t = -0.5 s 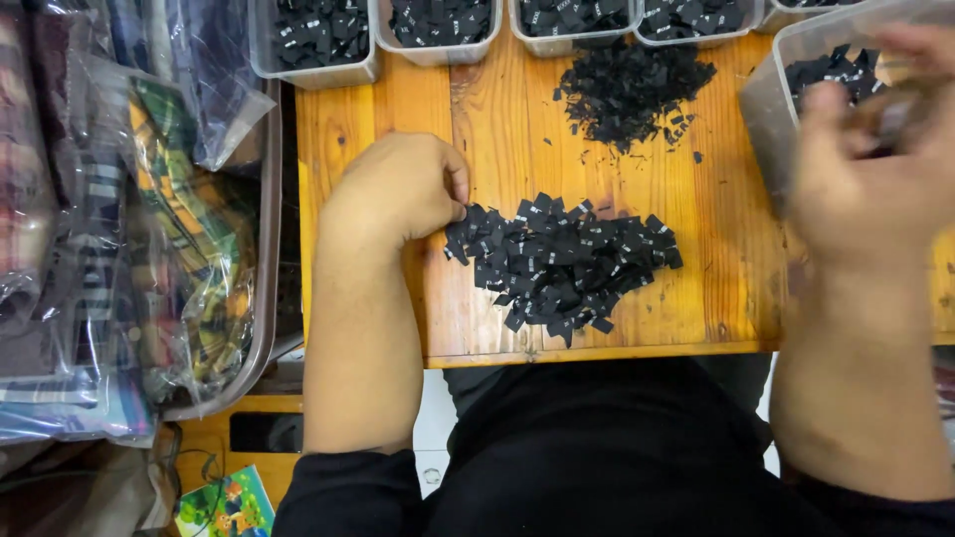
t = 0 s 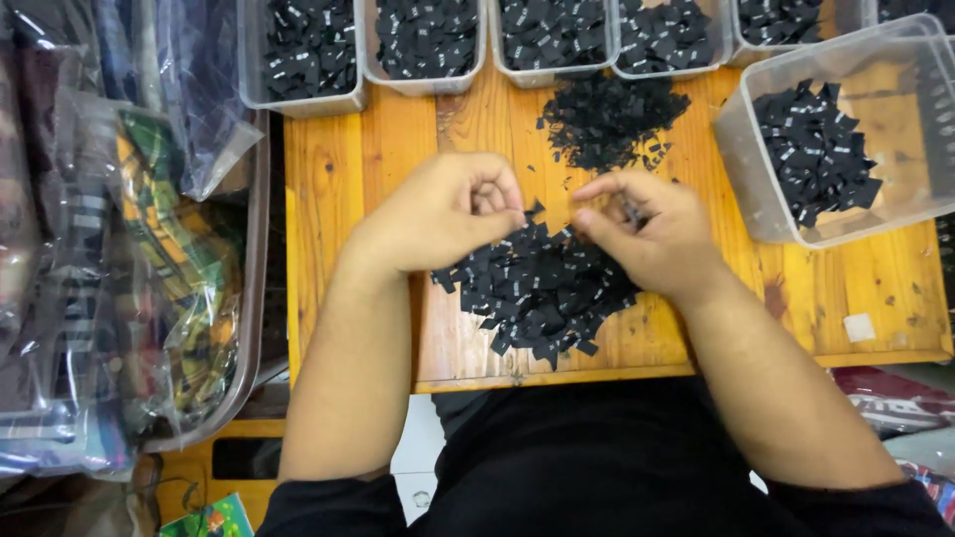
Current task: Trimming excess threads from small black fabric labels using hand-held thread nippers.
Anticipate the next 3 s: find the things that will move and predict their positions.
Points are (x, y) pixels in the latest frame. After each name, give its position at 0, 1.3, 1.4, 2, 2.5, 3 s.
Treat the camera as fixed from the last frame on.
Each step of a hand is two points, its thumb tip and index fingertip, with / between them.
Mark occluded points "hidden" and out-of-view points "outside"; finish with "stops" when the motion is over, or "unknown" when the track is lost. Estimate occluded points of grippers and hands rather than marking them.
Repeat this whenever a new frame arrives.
metal thread nippers: (630, 212) (647, 200) (647, 200) (641, 196) (643, 187) (653, 168)
small black fabric label: (534, 210) (582, 204) (582, 206) (582, 183) (583, 191) (591, 166)
left hand: (512, 221)/(521, 212) (575, 211)/(580, 183) (577, 218)/(582, 185) (588, 194)/(579, 142) (581, 203)/(579, 140) (589, 179)/(588, 165)
right hand: (573, 213)/(574, 192) (586, 211)/(583, 193) (583, 213)/(584, 197) (581, 203)/(585, 193) (587, 196)/(589, 180) (605, 169)/(603, 166)

